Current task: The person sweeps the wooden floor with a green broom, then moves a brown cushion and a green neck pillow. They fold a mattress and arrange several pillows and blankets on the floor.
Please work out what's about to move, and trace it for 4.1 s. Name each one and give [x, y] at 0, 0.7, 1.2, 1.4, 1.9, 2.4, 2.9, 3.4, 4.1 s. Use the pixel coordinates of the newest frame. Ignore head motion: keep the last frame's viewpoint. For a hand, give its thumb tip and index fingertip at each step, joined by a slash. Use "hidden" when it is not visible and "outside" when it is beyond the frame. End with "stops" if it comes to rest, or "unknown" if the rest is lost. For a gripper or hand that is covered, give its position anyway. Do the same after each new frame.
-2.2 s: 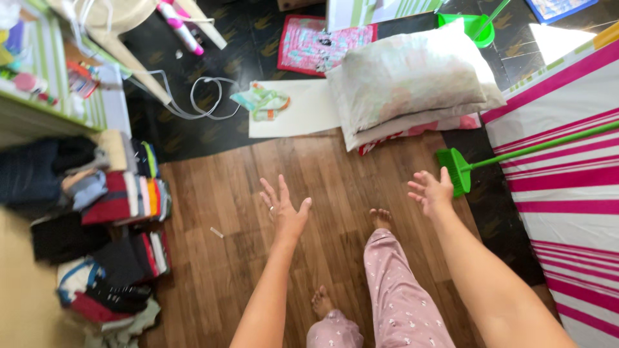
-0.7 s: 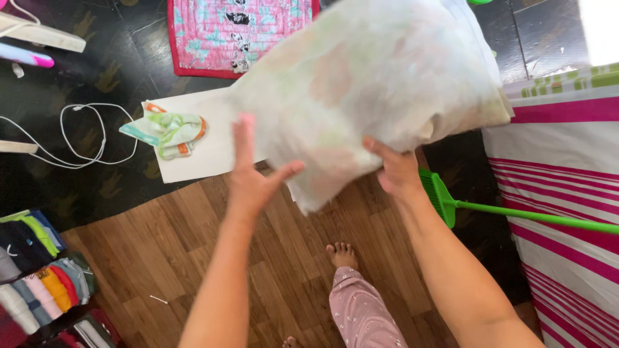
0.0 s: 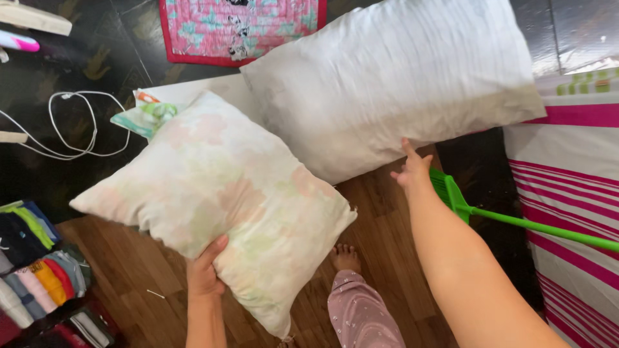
floral pillow with grey back: [224, 198] [189, 227] [198, 193] [158, 246] outside [131, 292] outside outside outside
plain white pillow: [397, 87] [401, 65] [374, 38] [298, 56] [415, 55] [194, 182] [224, 191] [179, 321] outside
left hand: [227, 239]/[213, 217] [192, 254]/[168, 241] [178, 309]/[163, 289] [145, 290]/[134, 284] outside [103, 334]/[89, 299] outside outside outside
right hand: [405, 138]/[424, 150] [399, 100]/[401, 82] [293, 124]/[292, 102] [298, 117]/[290, 85] [427, 33]/outside [232, 245]/[213, 217] [211, 238]/[217, 199] outside outside

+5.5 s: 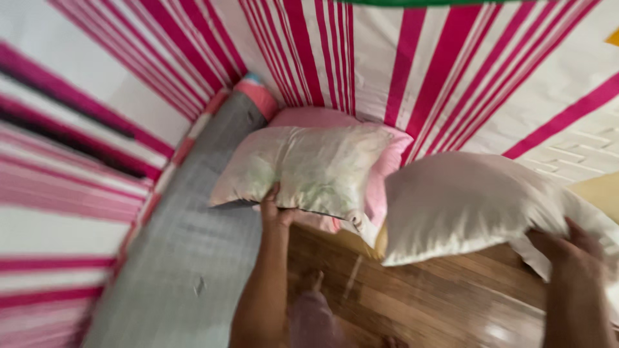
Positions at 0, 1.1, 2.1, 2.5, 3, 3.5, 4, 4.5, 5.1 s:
plain white pillow: [493, 208] [417, 139] [327, 131] [323, 132] [317, 133] [317, 133] [317, 133] hidden hidden
left hand: [276, 184]/[281, 178] [319, 150]/[309, 139] [286, 166]/[279, 134] [275, 146]/[291, 130] [320, 158]/[329, 125] [428, 271]/[475, 279] outside outside outside
right hand: [561, 214]/[549, 207] [473, 176]/[473, 167] [355, 169]/[349, 176] [353, 181]/[358, 181] [374, 186]/[399, 178] [470, 331]/outside outside outside outside

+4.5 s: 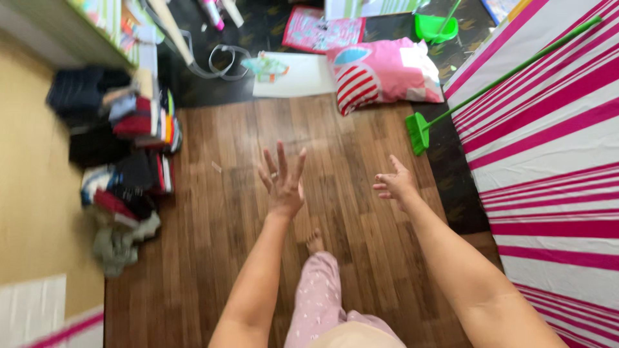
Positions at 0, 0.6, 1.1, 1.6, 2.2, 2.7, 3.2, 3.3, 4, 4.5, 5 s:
pink patterned pillow with red stripes: [385, 73] [385, 73] [385, 73] [385, 73] [386, 78] [389, 59] [389, 76] [389, 76] [404, 48] [362, 24] [322, 19]
left hand: [295, 183]/[306, 152] [326, 113]/[337, 74] [369, 80]/[363, 45] [368, 92]/[358, 72] [355, 110]/[343, 98] [348, 83]/[333, 75] [369, 90]/[356, 83] [368, 93]/[355, 87] [351, 78]/[334, 80] [332, 24]/[308, 26] [331, 26]/[313, 31]
right hand: [379, 178]/[392, 159] [386, 119]/[389, 119] [396, 91]/[397, 94] [386, 101]/[385, 110] [394, 82]/[393, 83] [403, 42]/[405, 40] [404, 98]/[396, 109] [406, 98]/[397, 109] [403, 49]/[402, 52] [392, 21]/[392, 24] outside

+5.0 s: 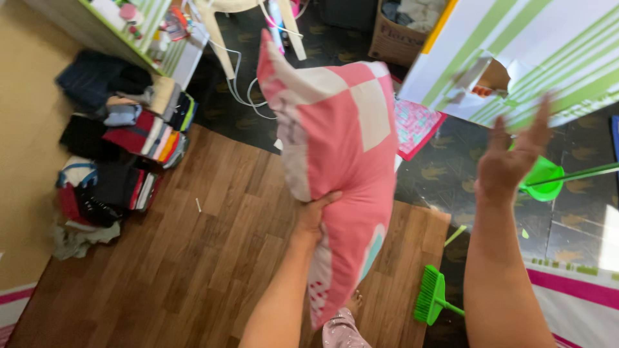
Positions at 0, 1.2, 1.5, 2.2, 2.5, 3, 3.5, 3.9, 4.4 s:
pink patterned pillow with red stripes: [339, 169] outside outside outside outside outside outside outside outside
left hand: [338, 196]/[323, 174] outside outside outside outside outside outside outside outside
right hand: [479, 125]/[515, 104] [166, 264]/[164, 253] outside outside outside outside outside outside outside

